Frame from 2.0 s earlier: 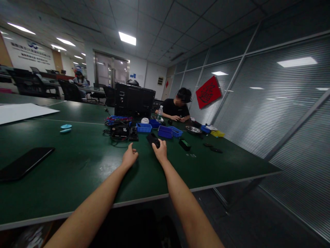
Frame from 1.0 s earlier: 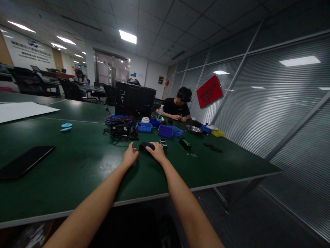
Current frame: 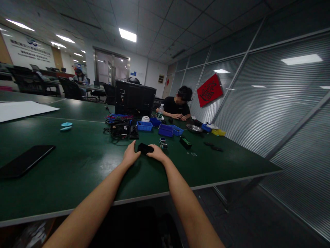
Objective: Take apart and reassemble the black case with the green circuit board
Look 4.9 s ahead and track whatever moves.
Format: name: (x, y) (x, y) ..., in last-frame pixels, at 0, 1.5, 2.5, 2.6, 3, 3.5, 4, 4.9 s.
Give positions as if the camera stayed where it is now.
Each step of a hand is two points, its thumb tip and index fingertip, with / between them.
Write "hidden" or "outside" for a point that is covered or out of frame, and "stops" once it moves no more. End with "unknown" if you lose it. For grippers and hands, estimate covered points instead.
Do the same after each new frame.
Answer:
black plastic case: (145, 149) (147, 152) (147, 152) (147, 151) (147, 152) (147, 152) (147, 151) (159, 146)
green circuit board with display: (163, 143) (155, 143) (154, 139) (153, 139) (147, 143) (147, 147) (147, 149) (159, 143)
left hand: (140, 152)/(135, 140) (140, 154)/(140, 145) stops
right hand: (147, 155)/(147, 146) (158, 144)/(159, 144) (157, 142)/(159, 139) (157, 142)/(158, 138) (153, 147)/(152, 140) (151, 151)/(150, 144) (150, 152)/(150, 145) (159, 144)/(163, 144)

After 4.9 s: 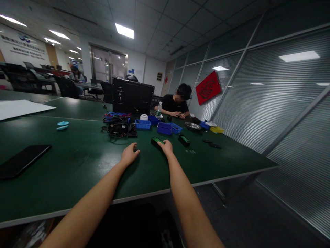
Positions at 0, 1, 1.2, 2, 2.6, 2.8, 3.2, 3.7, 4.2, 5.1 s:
black plastic case: (158, 144) (154, 143) (154, 142) (150, 140) (144, 139) (136, 142) (135, 142) (119, 142) (73, 141) (96, 142)
left hand: (139, 151)/(137, 144) (138, 151)/(137, 143) (139, 151)/(137, 143) (139, 151)/(137, 143) (137, 147)/(134, 140) (139, 147)/(133, 138) (135, 148)/(136, 141) (117, 149)/(117, 142) (76, 145)/(69, 142) (100, 146)/(94, 142)
right hand: (158, 142)/(162, 142) (154, 149)/(156, 145) (155, 147)/(157, 142) (146, 144)/(149, 140) (145, 141)/(142, 140) (144, 140)/(139, 140) (156, 138)/(151, 141) (153, 139)/(150, 142) stops

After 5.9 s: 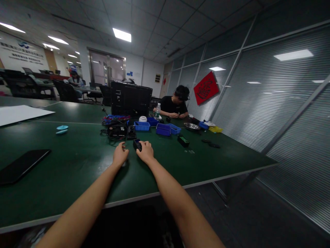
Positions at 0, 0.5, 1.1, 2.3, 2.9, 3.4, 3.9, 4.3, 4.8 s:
black plastic case: (137, 145) (152, 141) (154, 141) (159, 134) (147, 145) (149, 143) (151, 145) stops
right hand: (137, 150)/(140, 142) (152, 145)/(155, 140) (154, 144)/(157, 140) (161, 136)/(163, 134) (152, 140)/(152, 148) (147, 145)/(149, 143) (158, 144)/(158, 141) (161, 144)/(161, 142) (164, 143)/(168, 141)

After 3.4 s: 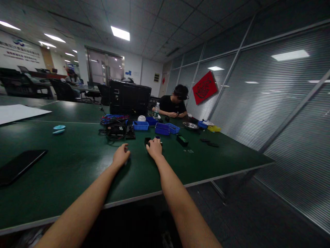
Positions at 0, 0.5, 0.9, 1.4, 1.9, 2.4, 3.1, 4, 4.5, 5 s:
black plastic case: (148, 143) (149, 145) (149, 145) (149, 145) (149, 145) (149, 145) (148, 144) (144, 148) stops
green circuit board with display: (159, 140) (158, 141) (159, 140) (164, 141) (162, 141) (164, 141) (164, 142) (162, 141) (146, 139) (144, 145)
right hand: (146, 144)/(148, 143) (157, 143)/(157, 140) (160, 143)/(160, 142) (163, 142)/(167, 140) (165, 142)/(164, 143) (164, 141)/(168, 141) (148, 148)/(151, 143) (162, 144)/(165, 141) (150, 144)/(149, 136) (148, 149)/(146, 142)

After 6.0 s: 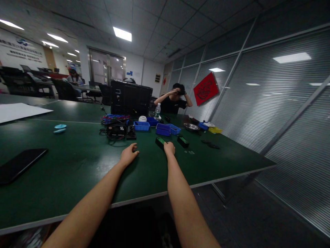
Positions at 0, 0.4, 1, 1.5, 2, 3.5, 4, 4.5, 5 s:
black plastic case: (161, 144) (158, 144) (155, 143) (148, 143) (147, 145) (77, 143) (71, 144) (120, 144) (141, 145)
left hand: (138, 152)/(136, 144) (138, 152)/(137, 144) (138, 152)/(137, 145) (138, 152)/(137, 145) (138, 150)/(137, 144) (86, 147)/(82, 141) (80, 144)/(66, 140) (123, 148)/(115, 141) (131, 146)/(127, 142)
right hand: (165, 142)/(166, 143) (159, 145)/(162, 142) (156, 148)/(160, 143) (145, 147)/(150, 142) (149, 144)/(149, 141) (145, 148)/(143, 146) (145, 148)/(143, 146) (145, 148)/(143, 146) (138, 148)/(143, 140)

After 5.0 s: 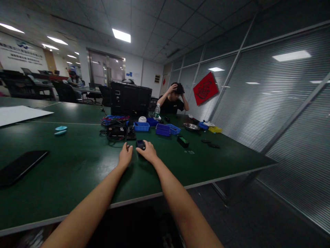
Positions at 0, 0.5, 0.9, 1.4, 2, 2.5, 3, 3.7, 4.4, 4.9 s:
black plastic case: (141, 145) (143, 144) (157, 141) (162, 136) (149, 140) (147, 143) (148, 143) (150, 142) (142, 147) (141, 149)
left hand: (131, 146)/(127, 142) (133, 149)/(131, 146) (134, 151)/(134, 149) (134, 152)/(134, 150) (134, 152)/(135, 150) (134, 152)/(135, 149) (134, 152)/(135, 150) (134, 152)/(135, 150) (135, 152)/(132, 143) (136, 153)/(135, 145)
right hand: (138, 148)/(143, 141) (143, 149)/(147, 140) (156, 144)/(160, 140) (162, 140)/(167, 136) (151, 142)/(154, 138) (150, 143)/(153, 142) (145, 144)/(152, 139) (148, 145)/(155, 142) (149, 150)/(145, 142) (160, 144)/(162, 139)

